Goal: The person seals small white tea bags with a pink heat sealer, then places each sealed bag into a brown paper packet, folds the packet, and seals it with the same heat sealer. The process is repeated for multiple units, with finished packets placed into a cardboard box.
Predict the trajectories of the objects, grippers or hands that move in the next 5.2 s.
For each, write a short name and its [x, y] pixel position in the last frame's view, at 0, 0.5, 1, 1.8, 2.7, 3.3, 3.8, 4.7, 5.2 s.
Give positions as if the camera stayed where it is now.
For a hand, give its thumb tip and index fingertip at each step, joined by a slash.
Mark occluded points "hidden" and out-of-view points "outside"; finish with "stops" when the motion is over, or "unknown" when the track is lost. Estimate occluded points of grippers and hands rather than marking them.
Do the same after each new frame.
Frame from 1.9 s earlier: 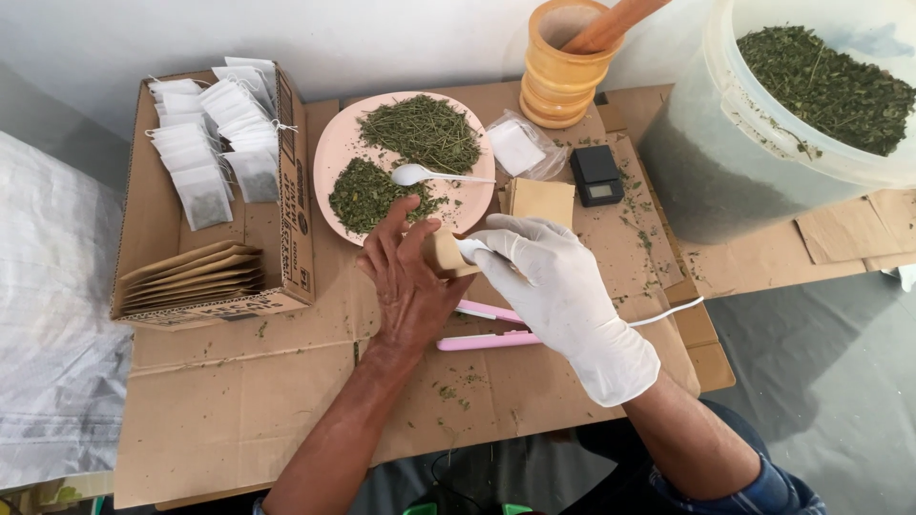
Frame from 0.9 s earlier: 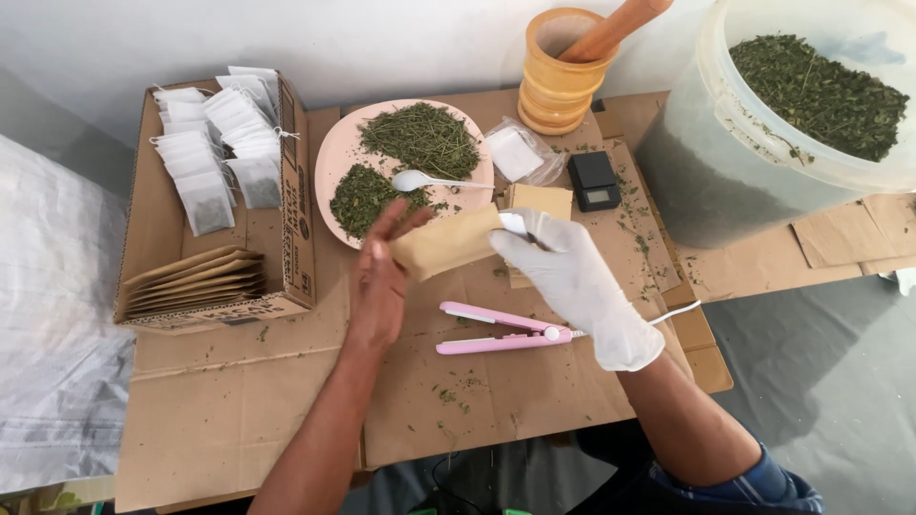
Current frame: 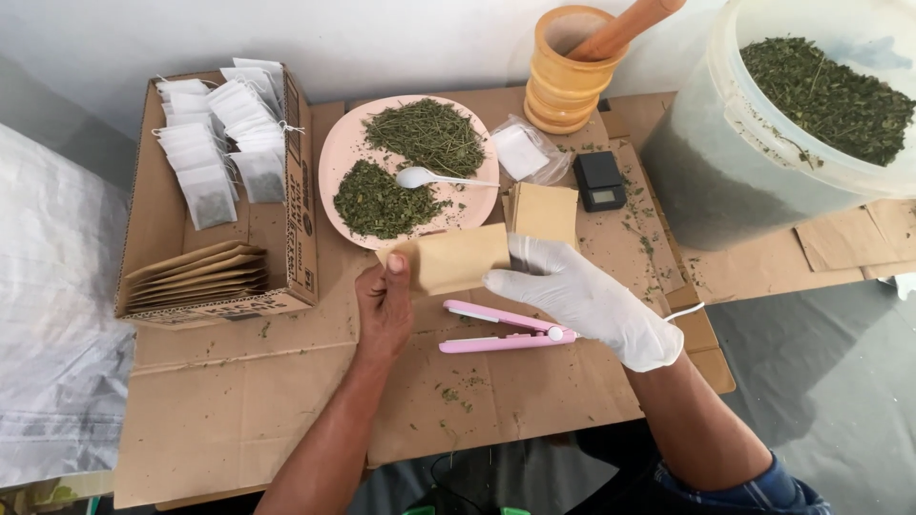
brown paper packet: [449, 259] [453, 255] [457, 263] [453, 265] [465, 276] [461, 270] [449, 249] [435, 243] [458, 263]
left hand: [390, 259]/[410, 296] [376, 226]/[447, 227] [391, 248]/[445, 240] [366, 252]/[413, 219] [428, 274]/[469, 230] [453, 285]/[461, 246] [426, 270]/[431, 250] [406, 266]/[411, 246] [433, 280]/[439, 257]
right hand: [490, 282]/[472, 256] [486, 287]/[465, 264] [486, 296]/[466, 272] [483, 301]/[460, 276] [494, 296]/[472, 284] [488, 283]/[471, 269] [503, 254]/[498, 238] [500, 239]/[508, 204] [494, 235]/[496, 251]

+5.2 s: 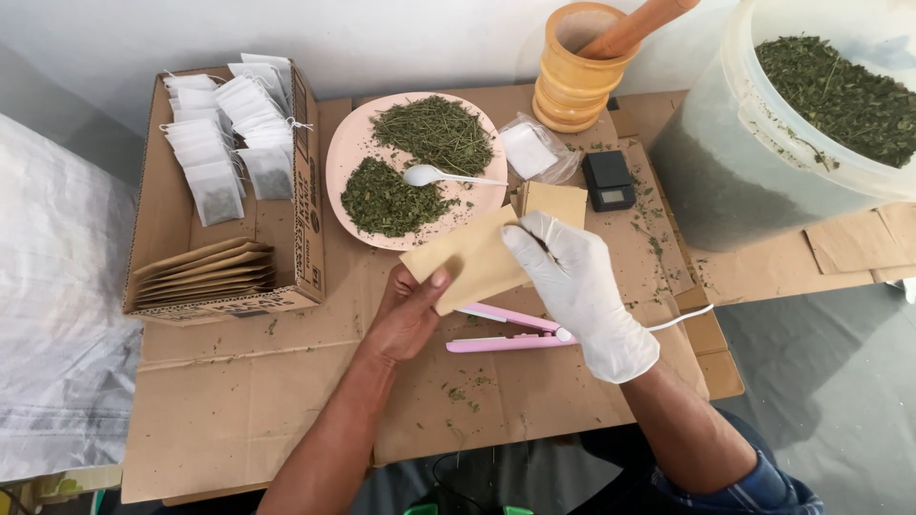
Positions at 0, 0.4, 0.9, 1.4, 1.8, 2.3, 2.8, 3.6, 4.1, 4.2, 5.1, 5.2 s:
brown paper packet: [467, 260] [483, 296] [479, 291] [469, 302] [468, 301] [465, 314] [486, 278] [439, 247] [461, 261] stops
pink heat sealer: [515, 329] [515, 329] [515, 329] [515, 329] [515, 329] [515, 329] [515, 329] [528, 328] [533, 270] [522, 259] [505, 257] [506, 255]
left hand: [440, 277]/[447, 254] [470, 277]/[474, 273] [448, 259]/[458, 258] [455, 259]/[459, 244] [447, 257]/[449, 247] [446, 262]/[452, 251] [471, 310]/[485, 279] [423, 276]/[432, 251] [446, 283]/[454, 259] stops
right hand: [505, 234]/[507, 250] [493, 266]/[492, 260] [499, 263]/[495, 256] [493, 279]/[484, 238] [496, 269]/[478, 253] [495, 279]/[479, 256] [531, 262]/[531, 214] [531, 355]/[538, 314] [526, 307]/[542, 240] [515, 297]/[533, 231] [500, 282]/[512, 241] [502, 278]/[510, 238]

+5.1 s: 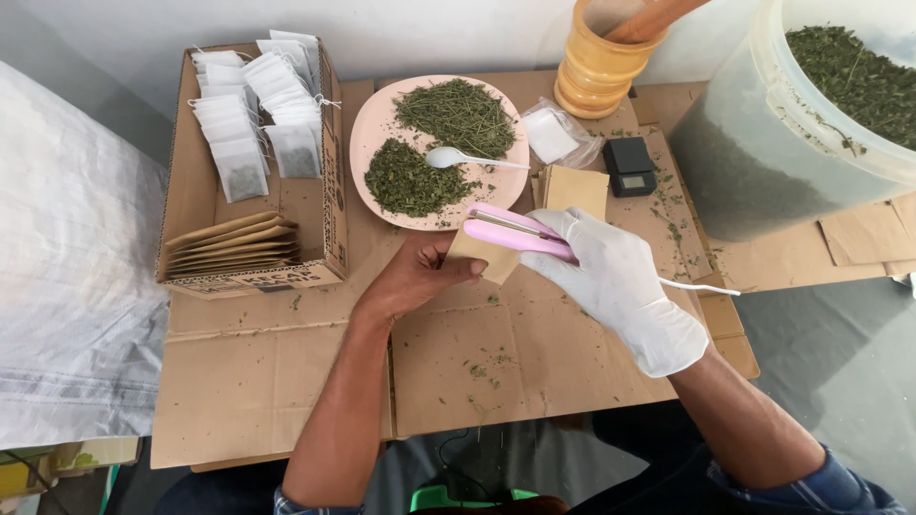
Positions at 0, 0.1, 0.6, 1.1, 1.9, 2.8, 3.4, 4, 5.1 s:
left hand: [472, 270]/[481, 244] [470, 269]/[479, 244] [468, 264]/[475, 240] [478, 271]/[488, 250] [488, 277]/[496, 265] [488, 278]/[497, 259] [476, 271]/[485, 243] [475, 268]/[483, 237] [480, 266]/[486, 236]
right hand: [527, 261]/[537, 221] [529, 257]/[536, 219] [524, 251]/[532, 213] [530, 246]/[537, 210] [536, 237]/[540, 202] [534, 236]/[535, 201] [532, 249]/[539, 215] [539, 251]/[539, 226] [543, 248]/[539, 228]

